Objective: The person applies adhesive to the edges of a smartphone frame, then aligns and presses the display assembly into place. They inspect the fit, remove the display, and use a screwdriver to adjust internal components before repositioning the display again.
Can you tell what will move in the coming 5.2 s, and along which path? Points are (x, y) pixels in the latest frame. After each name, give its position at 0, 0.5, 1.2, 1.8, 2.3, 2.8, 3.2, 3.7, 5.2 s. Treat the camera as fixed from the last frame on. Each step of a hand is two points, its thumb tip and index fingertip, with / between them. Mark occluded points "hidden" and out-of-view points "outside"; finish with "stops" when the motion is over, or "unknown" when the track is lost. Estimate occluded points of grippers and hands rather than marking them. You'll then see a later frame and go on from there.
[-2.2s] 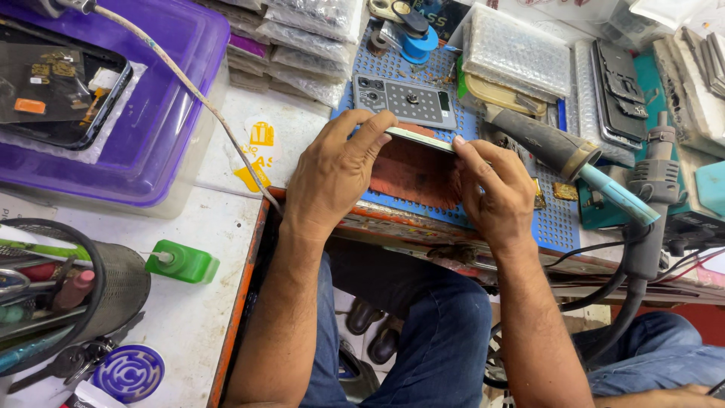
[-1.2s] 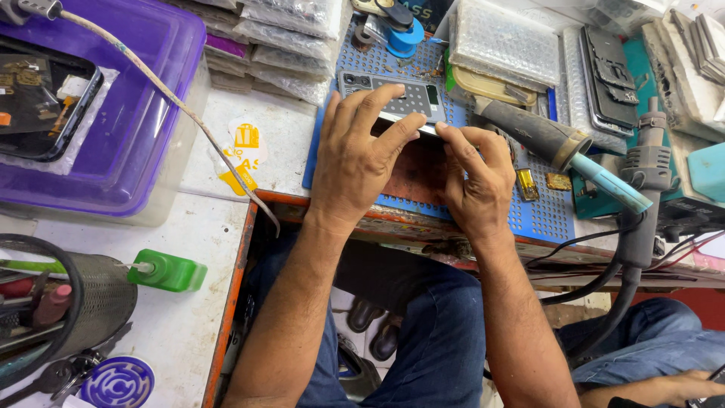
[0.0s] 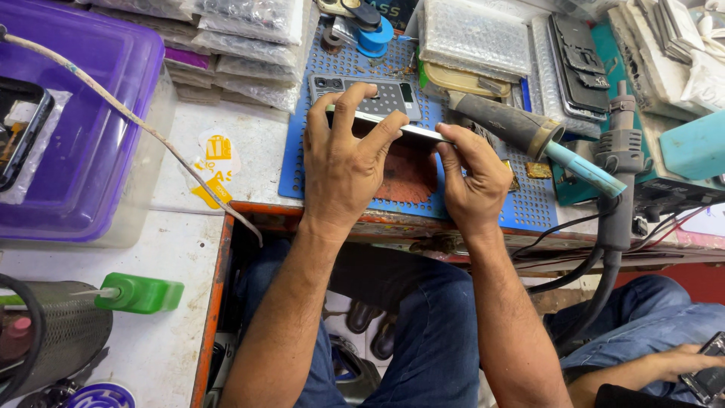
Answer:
open-backed smartphone: (391, 126) (403, 127) (430, 144) (428, 164) (396, 165) (460, 173) (444, 161) (432, 161) (405, 166)
left hand: (398, 135)/(404, 119) (396, 136)/(391, 98) (414, 164)/(412, 120) (416, 166)/(430, 142) (416, 152)/(423, 132) (446, 183)/(463, 152) (423, 172)/(429, 144) (393, 171)/(401, 144) (402, 173)/(398, 152)
right hand: (441, 144)/(444, 126) (435, 149)/(451, 116) (439, 161)/(452, 136) (434, 178)/(452, 154) (401, 164)/(417, 143) (462, 174)/(468, 161) (458, 168)/(460, 145) (457, 165)/(455, 148) (412, 174)/(415, 157)

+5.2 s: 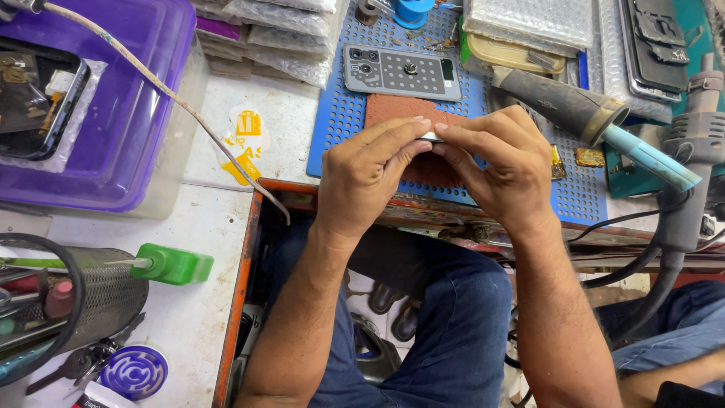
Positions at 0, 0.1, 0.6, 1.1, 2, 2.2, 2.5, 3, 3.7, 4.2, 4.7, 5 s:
open-backed smartphone: (432, 137) (431, 137) (456, 123) (471, 137) (490, 135) (507, 151) (473, 168) (410, 156) (397, 149) (399, 140) stops
blue precision screwdriver: (23, 362) (23, 362) (23, 362) (23, 362) (23, 362) (23, 362) (23, 362) (23, 362) (23, 362) (23, 362) (23, 362) (212, 233)
left hand: (428, 144)/(425, 120) (427, 143)/(424, 121) (431, 146)/(411, 91) (450, 160)/(448, 118) (448, 167)/(437, 110) (460, 165)/(464, 129) (477, 208)/(503, 178) (399, 183)/(387, 114) (373, 187)/(319, 79) (390, 187)/(315, 73) (383, 177)/(316, 92) (371, 163)/(310, 92)
right hand: (438, 147)/(443, 127) (436, 146)/(443, 130) (467, 134)/(482, 118) (479, 146)/(499, 117) (485, 157)/(532, 84) (511, 173)/(575, 104) (517, 197)/(531, 189) (449, 179)/(446, 159) (478, 216)/(509, 204) (479, 228)/(520, 216) (171, 366)/(131, 362) outside

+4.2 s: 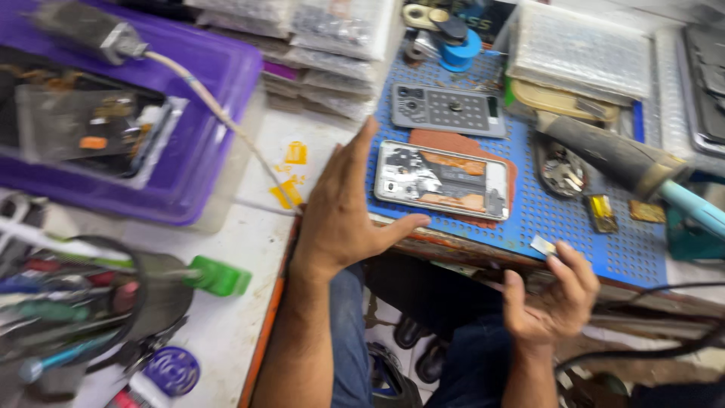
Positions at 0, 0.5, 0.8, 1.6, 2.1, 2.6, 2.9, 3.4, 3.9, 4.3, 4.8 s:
blue precision screwdriver: (101, 342) (101, 342) (264, 248) (559, 79) (504, 89) (499, 95) (506, 91) (505, 91) (509, 92) (503, 93) (501, 93)
small round magnet with screws: (454, 107) (454, 107) (454, 107) (454, 107) (453, 104) (466, 93) (467, 89) (467, 93) (463, 95) stops
left hand: (426, 222)/(367, 118) (420, 213)/(367, 135) (410, 198)/(362, 134) (439, 121)/(441, 89) (454, 118)/(457, 102) (466, 89)/(464, 81) (472, 95)/(473, 79) (468, 92)/(468, 86) (466, 94)/(466, 88) (462, 98)/(458, 93) (456, 99)/(459, 93)
right hand: (514, 269)/(558, 262) (226, 360)/(200, 351) outside/(19, 377) (515, 68)/(512, 65) (489, 86)/(490, 76) (473, 93)/(470, 92) (477, 88)/(477, 93) (479, 92)/(475, 95) (471, 94)/(472, 94) (465, 100)/(469, 100) (467, 104)/(469, 105)

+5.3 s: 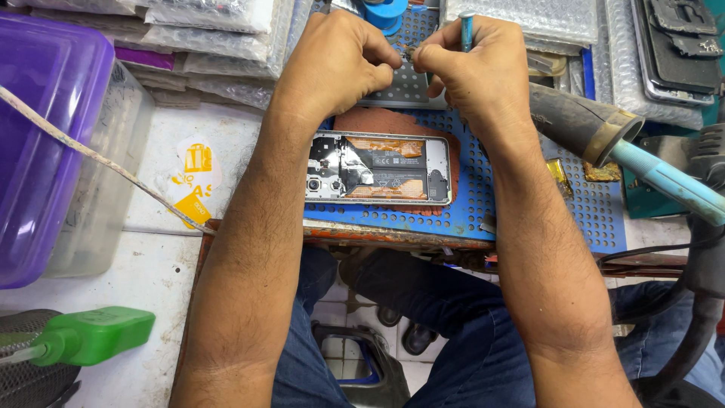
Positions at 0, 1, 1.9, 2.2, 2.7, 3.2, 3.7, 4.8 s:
blue precision screwdriver: (467, 43) (452, 50) (448, 48) (455, 46) (448, 49) (447, 51) (449, 46) (455, 53)
left hand: (385, 72)/(395, 53) (403, 83)/(397, 52) (396, 65)/(391, 59) (386, 64)/(389, 53) (383, 67)/(395, 46) (394, 65)/(391, 57) (390, 61)/(390, 55) (399, 68)/(396, 64)
right hand: (421, 56)/(427, 59) (413, 65)/(416, 66) (404, 66)/(407, 68) (413, 65)/(417, 68) (410, 66)/(414, 68) (404, 69)/(409, 68) (411, 63)/(414, 65) (412, 67)/(417, 68)

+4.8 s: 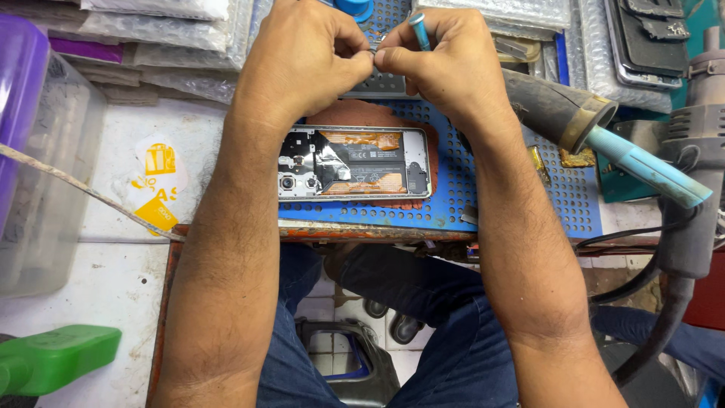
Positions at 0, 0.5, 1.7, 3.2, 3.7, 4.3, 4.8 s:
blue precision screwdriver: (423, 37) (437, 37) outside (355, 145) (362, 149) (353, 143) (311, 88)
small round magnet with screws: (374, 54) (371, 35) hidden hidden hidden hidden hidden
left hand: (365, 56)/(362, 51) (360, 25)/(356, 29) (346, 16)/(348, 2) (290, 163)/(266, 151) (289, 164)/(266, 152) (292, 164)/(271, 150) (330, 205)/(199, 72)
right hand: (379, 55)/(383, 55) (388, 37)/(393, 41) outside (368, 151)/(421, 133) (371, 154)/(428, 137) (359, 150)/(415, 131) (320, 100)/(343, 47)

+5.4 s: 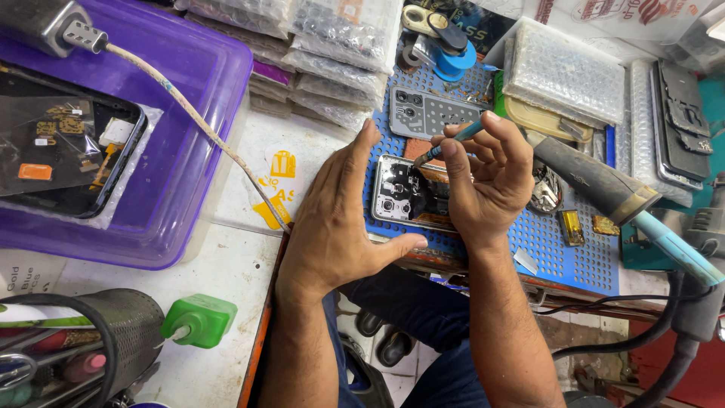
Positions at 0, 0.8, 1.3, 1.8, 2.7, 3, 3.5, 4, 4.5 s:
blue precision screwdriver: (451, 142) (449, 138) (475, 166) (461, 178) (443, 140) (436, 128) (437, 135) (385, 142) (461, 119)
left hand: (424, 244)/(365, 120) (425, 229)/(381, 130) (407, 194)/(391, 182) (411, 199)/(388, 193) (425, 244)/(381, 130) (427, 243)/(379, 127) (434, 239)/(381, 132) (435, 244)/(447, 167) (369, 271)/(356, 163)
right hand: (447, 148)/(489, 121) (448, 142)/(492, 111) (470, 169)/(529, 148) (456, 185)/(511, 166) (442, 145)/(485, 117) (430, 141)/(472, 102) (418, 148)/(466, 108) (370, 154)/(395, 114) (451, 131)/(494, 91)

